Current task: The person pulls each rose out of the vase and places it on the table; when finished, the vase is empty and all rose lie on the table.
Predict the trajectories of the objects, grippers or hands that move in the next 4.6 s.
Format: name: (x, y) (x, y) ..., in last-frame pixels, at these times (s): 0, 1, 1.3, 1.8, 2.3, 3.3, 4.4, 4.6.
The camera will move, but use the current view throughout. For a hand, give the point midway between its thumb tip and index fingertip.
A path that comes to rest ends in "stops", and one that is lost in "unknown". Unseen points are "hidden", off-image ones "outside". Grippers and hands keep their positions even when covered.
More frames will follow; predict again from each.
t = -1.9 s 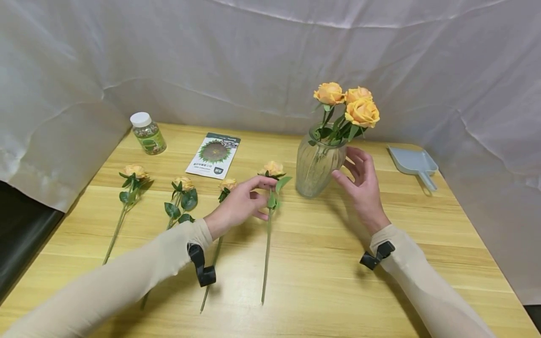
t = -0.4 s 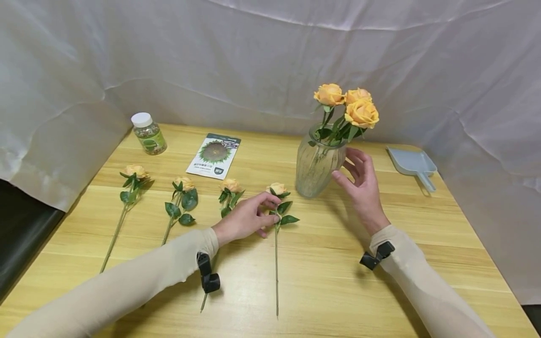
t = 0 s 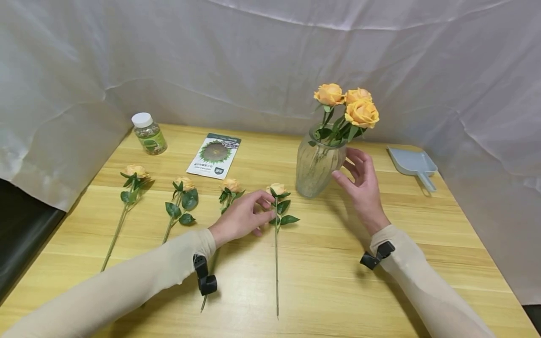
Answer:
yellow rose with light leaves: (341, 141) (341, 141) (341, 141) (341, 141) (341, 141) (336, 140) (342, 138) (350, 132)
left hand: (277, 209) (299, 154) (308, 150) (315, 147) stops
right hand: (342, 160) (343, 160) (343, 160) (344, 160) (348, 156) (340, 147) (343, 141) (351, 132)

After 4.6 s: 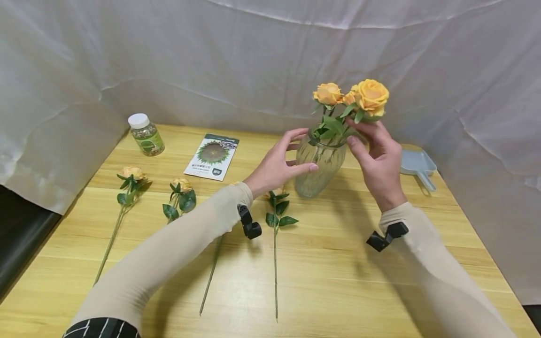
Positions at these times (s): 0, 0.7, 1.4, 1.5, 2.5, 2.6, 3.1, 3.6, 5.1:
yellow rose with light leaves: (349, 131) (416, 94) (456, 107) (444, 122) (379, 203) (374, 208) (355, 224) (351, 225) (350, 225)
right hand: (350, 132) (431, 85) (473, 88) (456, 105) (377, 187) (371, 192) (352, 207) (350, 212) (375, 163)

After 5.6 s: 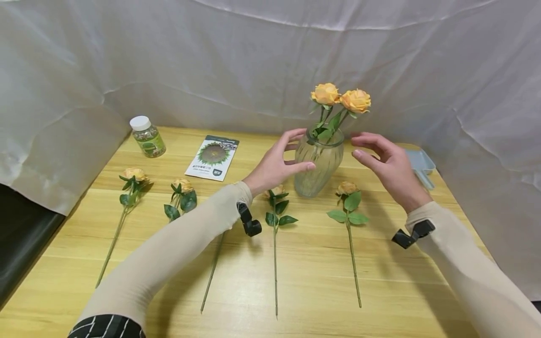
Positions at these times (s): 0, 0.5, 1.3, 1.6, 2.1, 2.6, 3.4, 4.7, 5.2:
yellow rose with light leaves: (335, 128) (335, 128) (345, 126) (363, 114) (434, 85) (434, 127) (434, 179) (391, 222) (390, 222)
right hand: (355, 145) (344, 134) (354, 115) (380, 97) (466, 63) unknown

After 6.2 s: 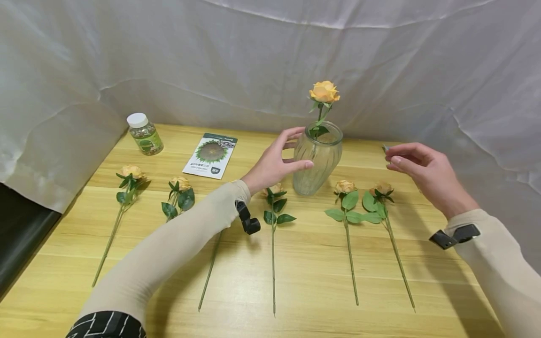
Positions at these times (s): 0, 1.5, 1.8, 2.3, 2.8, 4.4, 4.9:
yellow rose with dark leaves: (318, 131) (318, 131) (317, 130) (319, 129) (329, 123) hidden (458, 142)
right hand: (392, 157) (330, 125) (322, 126) (322, 119) (338, 104) unknown

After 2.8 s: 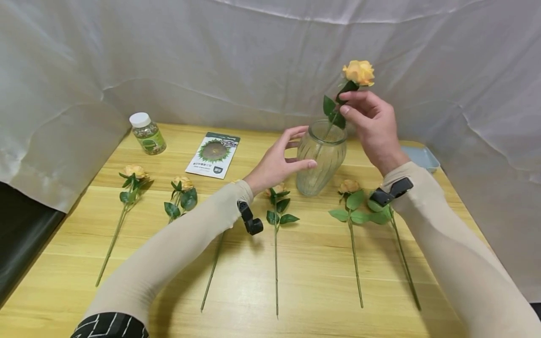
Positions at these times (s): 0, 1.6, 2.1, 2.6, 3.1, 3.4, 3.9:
yellow rose with dark leaves: (333, 122) hidden (468, 141) (457, 186) (447, 221) (443, 236) (435, 237)

